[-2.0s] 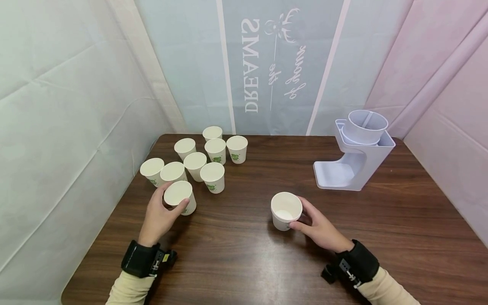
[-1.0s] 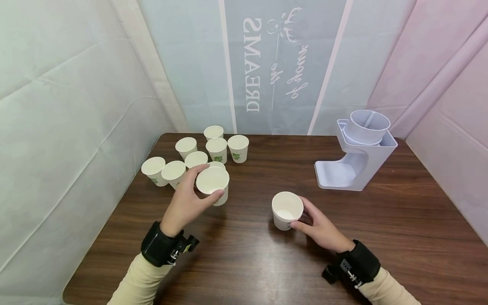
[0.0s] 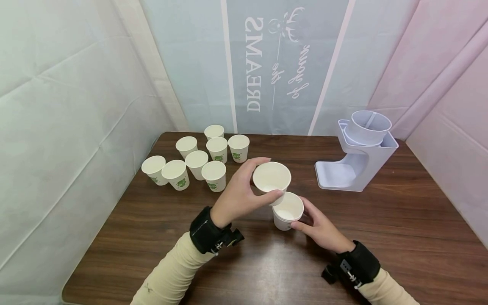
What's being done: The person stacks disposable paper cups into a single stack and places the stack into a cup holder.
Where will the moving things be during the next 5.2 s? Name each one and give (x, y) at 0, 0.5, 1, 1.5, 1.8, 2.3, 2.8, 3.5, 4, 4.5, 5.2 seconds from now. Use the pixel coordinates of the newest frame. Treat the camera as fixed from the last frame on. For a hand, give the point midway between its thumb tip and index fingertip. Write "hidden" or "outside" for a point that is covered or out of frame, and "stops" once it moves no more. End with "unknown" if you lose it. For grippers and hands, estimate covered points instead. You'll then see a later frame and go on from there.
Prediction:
white paper cup with green logo: (271, 182) (288, 189) (288, 195) (288, 201) (287, 203) (288, 208) stops
left hand: (280, 178) (297, 185) (296, 191) (295, 199) (293, 202) (295, 205) (295, 207) (294, 207) (290, 201) (246, 178) (171, 156)

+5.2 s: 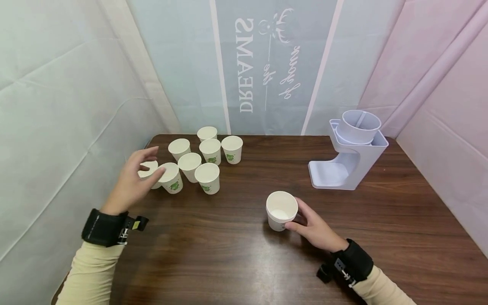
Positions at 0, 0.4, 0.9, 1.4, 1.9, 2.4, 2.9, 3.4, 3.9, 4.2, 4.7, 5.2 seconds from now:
white paper cup with green logo: (149, 174) (149, 174) (149, 174) (149, 173) (148, 172) (147, 172) (146, 172) (141, 167) (142, 159) (138, 156) (151, 151) (185, 157)
left hand: (162, 159) (144, 155) (136, 160) (142, 166) (141, 166) (141, 167) (139, 166) (135, 159) (135, 150) (131, 148) (145, 142) (182, 148)

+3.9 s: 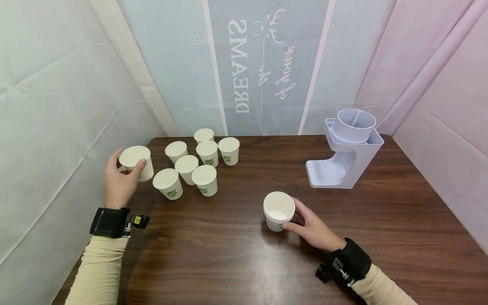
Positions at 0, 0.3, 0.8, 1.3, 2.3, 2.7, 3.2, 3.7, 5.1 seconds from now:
white paper cup with green logo: (137, 163) (133, 160) (145, 156) (179, 160) (252, 175) (273, 183) (280, 190) (281, 195) (278, 208)
left hand: (132, 154) (127, 152) (141, 146) (177, 151) (255, 169) (276, 176) (284, 184) (287, 190) (283, 206)

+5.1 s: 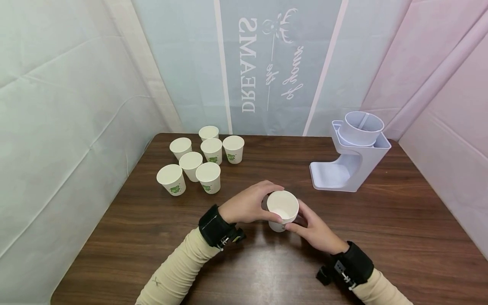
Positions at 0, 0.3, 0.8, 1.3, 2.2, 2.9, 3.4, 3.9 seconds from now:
left hand: (288, 207) (287, 206) (278, 194) (229, 180) (165, 169) (170, 175) stops

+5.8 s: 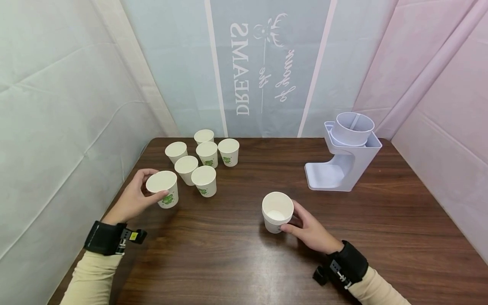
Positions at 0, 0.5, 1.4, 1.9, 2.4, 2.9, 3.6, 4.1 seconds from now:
white paper cup with green logo: (163, 188) (175, 187) (224, 186) (257, 185) (277, 191) (280, 198) (279, 205) (277, 208)
left hand: (163, 183) (177, 183) (229, 183) (262, 183) (283, 190) (287, 197) (285, 204) (283, 207)

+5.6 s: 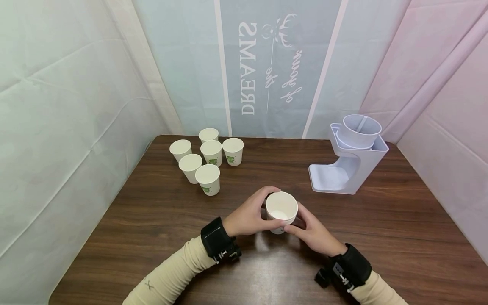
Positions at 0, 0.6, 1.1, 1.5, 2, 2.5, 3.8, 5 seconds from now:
white paper cup with green logo: (208, 180) (208, 180) (208, 180) (208, 180) (209, 179) (213, 179) (221, 181) (239, 179)
left hand: (287, 208) (270, 195) (229, 187) (205, 180) (208, 180) (212, 177) (220, 177) (239, 177)

